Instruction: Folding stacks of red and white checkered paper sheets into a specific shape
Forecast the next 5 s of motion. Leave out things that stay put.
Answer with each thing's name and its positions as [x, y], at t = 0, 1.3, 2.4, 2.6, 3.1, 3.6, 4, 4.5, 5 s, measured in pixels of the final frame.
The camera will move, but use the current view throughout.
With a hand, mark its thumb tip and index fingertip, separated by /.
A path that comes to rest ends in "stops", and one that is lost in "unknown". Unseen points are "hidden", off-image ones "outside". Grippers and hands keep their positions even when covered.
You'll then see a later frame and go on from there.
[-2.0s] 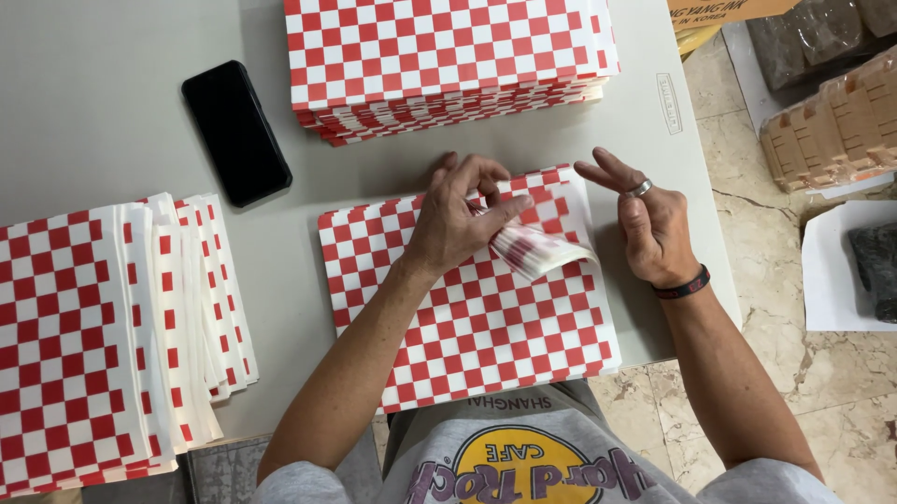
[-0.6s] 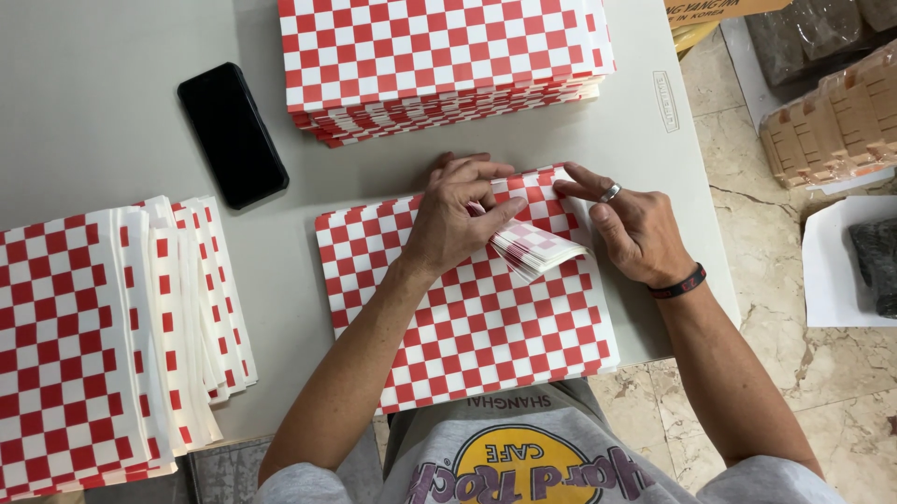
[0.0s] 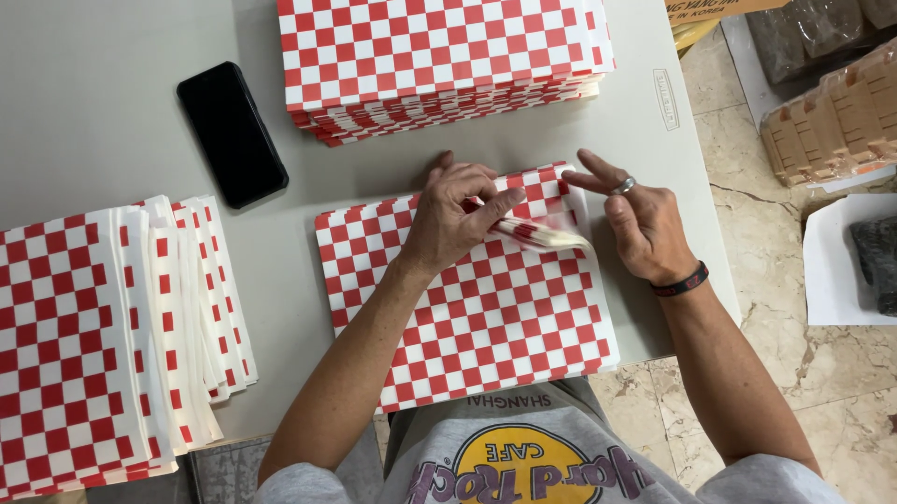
left hand: [523, 197]/[496, 215] [517, 204]/[491, 219] [521, 205]/[492, 219] [520, 209]/[494, 214] [517, 212]/[508, 205] [504, 216]/[506, 210] [512, 206]/[483, 225] [520, 210]/[496, 210] [525, 199]/[499, 215]
right hand: [614, 201]/[582, 154] [596, 204]/[564, 164] [597, 208]/[567, 164] [598, 217]/[565, 167] [623, 204]/[595, 148] [622, 198]/[590, 152] [609, 198]/[580, 158] [607, 220]/[574, 164] [609, 199]/[580, 158]

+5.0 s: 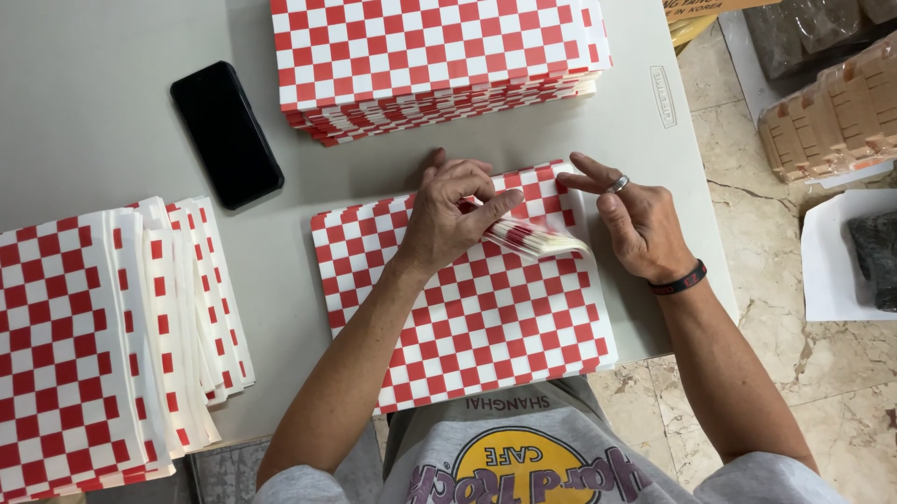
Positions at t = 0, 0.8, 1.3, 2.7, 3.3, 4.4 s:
left hand: [521, 198]/[496, 214] [514, 206]/[490, 217] [519, 205]/[499, 180] [513, 198]/[487, 217] stops
right hand: [606, 198]/[577, 156] [591, 206]/[556, 169] [614, 194]/[580, 151] [590, 206]/[558, 164] [604, 198]/[574, 156] [593, 206]/[561, 163]

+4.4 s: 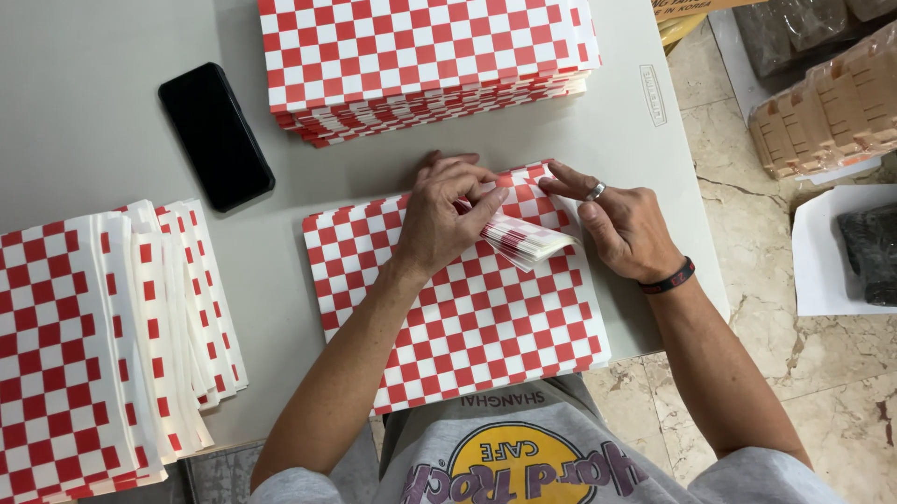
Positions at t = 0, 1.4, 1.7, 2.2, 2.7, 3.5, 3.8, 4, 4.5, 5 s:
left hand: [504, 194]/[478, 216] [492, 192]/[480, 210] [502, 200]/[483, 216] [508, 201]/[487, 181] [509, 202]/[482, 219] [513, 201]/[489, 200] [510, 199]/[480, 218] stops
right hand: [584, 205]/[552, 163] [592, 196]/[570, 152] [584, 197]/[562, 155] [609, 195]/[577, 145] [591, 198]/[562, 157] [611, 207]/[572, 152] [596, 198]/[568, 154] [586, 205]/[556, 161] [592, 233]/[554, 173] [588, 202]/[559, 159]

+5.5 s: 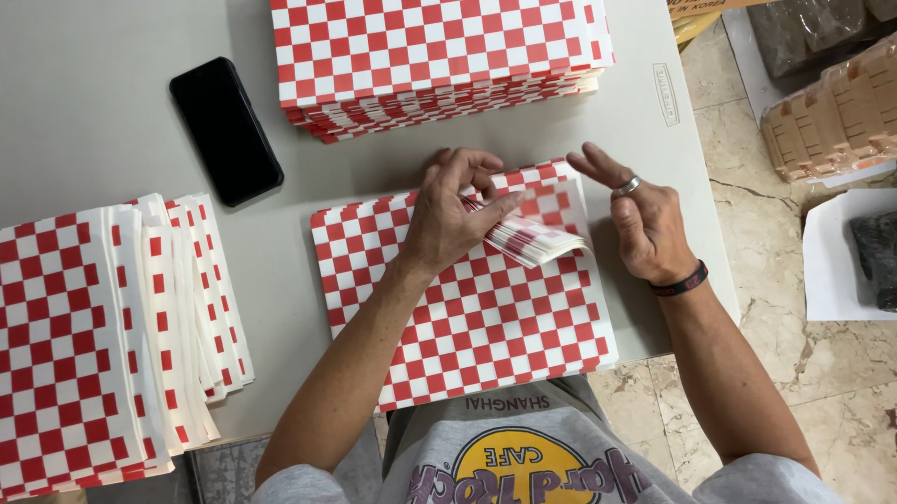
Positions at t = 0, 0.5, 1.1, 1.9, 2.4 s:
left hand: [519, 202]/[498, 172] [516, 198]/[487, 212] [518, 190]/[484, 213] [508, 199]/[503, 183] [349, 304]/[286, 264]
right hand: [618, 200]/[585, 143] [596, 199]/[567, 156] [603, 193]/[573, 152] [570, 246]/[568, 198] [573, 220]/[573, 221]

